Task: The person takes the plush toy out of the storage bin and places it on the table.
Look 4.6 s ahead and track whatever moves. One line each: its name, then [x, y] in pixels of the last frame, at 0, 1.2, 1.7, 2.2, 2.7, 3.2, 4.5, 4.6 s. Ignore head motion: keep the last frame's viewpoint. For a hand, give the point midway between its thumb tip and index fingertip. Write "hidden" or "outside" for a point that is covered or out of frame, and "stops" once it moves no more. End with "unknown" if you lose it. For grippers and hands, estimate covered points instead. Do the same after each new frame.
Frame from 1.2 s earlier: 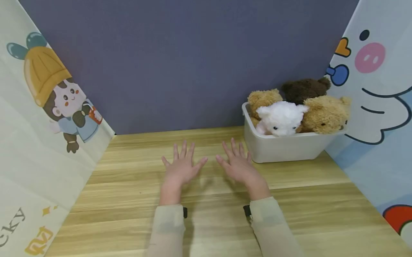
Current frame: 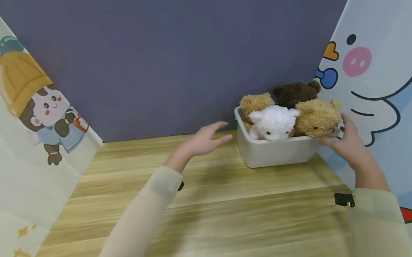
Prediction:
white teddy bear: [274, 124] [274, 124] [259, 126] [263, 125] [264, 123] [265, 122] [200, 79] [192, 80]
white plastic storage bin: [282, 150] [271, 151] stops
left hand: [232, 129] [243, 129] [268, 116] [277, 119] [274, 115] [276, 109] [180, 44] [170, 44]
right hand: [337, 123] [312, 132] stops

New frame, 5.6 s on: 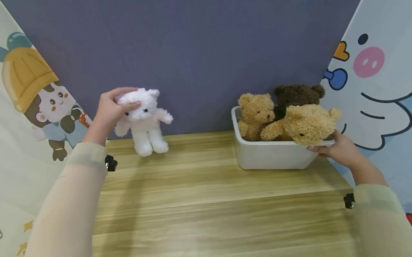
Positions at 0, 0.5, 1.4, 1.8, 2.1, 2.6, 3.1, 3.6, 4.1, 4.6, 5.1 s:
white teddy bear: [144, 120] [127, 131] [130, 143] [132, 144] [132, 137] [133, 137] [134, 139] [135, 137] stops
left hand: [139, 94] [120, 108] [128, 126] [129, 129] [125, 125] [125, 122] [125, 121] [128, 114] [175, 89] [273, 87] [320, 109]

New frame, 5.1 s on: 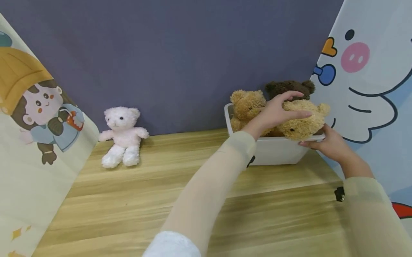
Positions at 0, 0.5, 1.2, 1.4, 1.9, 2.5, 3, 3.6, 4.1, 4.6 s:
tan teddy bear: [301, 121] [306, 122] [304, 121] [302, 120] [302, 114] [283, 98] [254, 87] [200, 85] [176, 98] [172, 117]
left hand: [310, 104] [317, 116] [311, 114] [310, 114] [307, 103] [274, 83] [218, 69] [166, 61] [154, 73] [160, 93]

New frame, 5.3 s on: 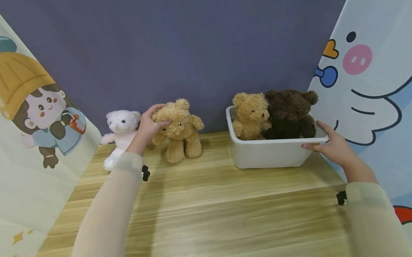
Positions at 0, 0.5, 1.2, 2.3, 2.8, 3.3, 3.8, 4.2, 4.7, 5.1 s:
tan teddy bear: [178, 129] [183, 134] [186, 129] [186, 133] [186, 131] [187, 130] [181, 129] stops
tan teddy bear: [250, 116] [250, 116] [250, 116] [250, 116] [250, 116] [250, 116] [250, 116] [250, 116] [250, 123] [249, 125]
left hand: [170, 112] [176, 122] [179, 112] [179, 126] [184, 115] [187, 111] [215, 99] [246, 96] [260, 108] [257, 117]

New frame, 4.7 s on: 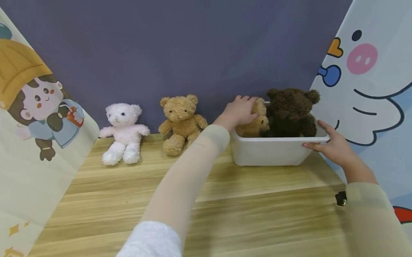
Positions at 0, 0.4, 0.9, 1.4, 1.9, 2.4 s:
left hand: [262, 106] [259, 115] [265, 117] [265, 116] [264, 114] [261, 110]

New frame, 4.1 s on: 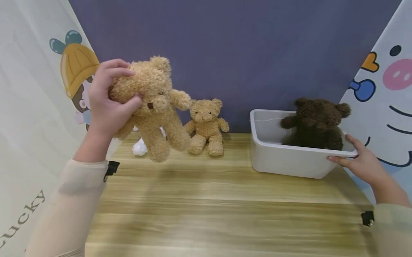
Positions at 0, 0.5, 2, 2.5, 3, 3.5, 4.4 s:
tan teddy bear: [152, 107] [132, 144] [143, 161] [140, 153] [142, 151] [140, 146] [140, 146]
left hand: [134, 82] [111, 122] [141, 140] [130, 130] [139, 123] [164, 114] [240, 104]

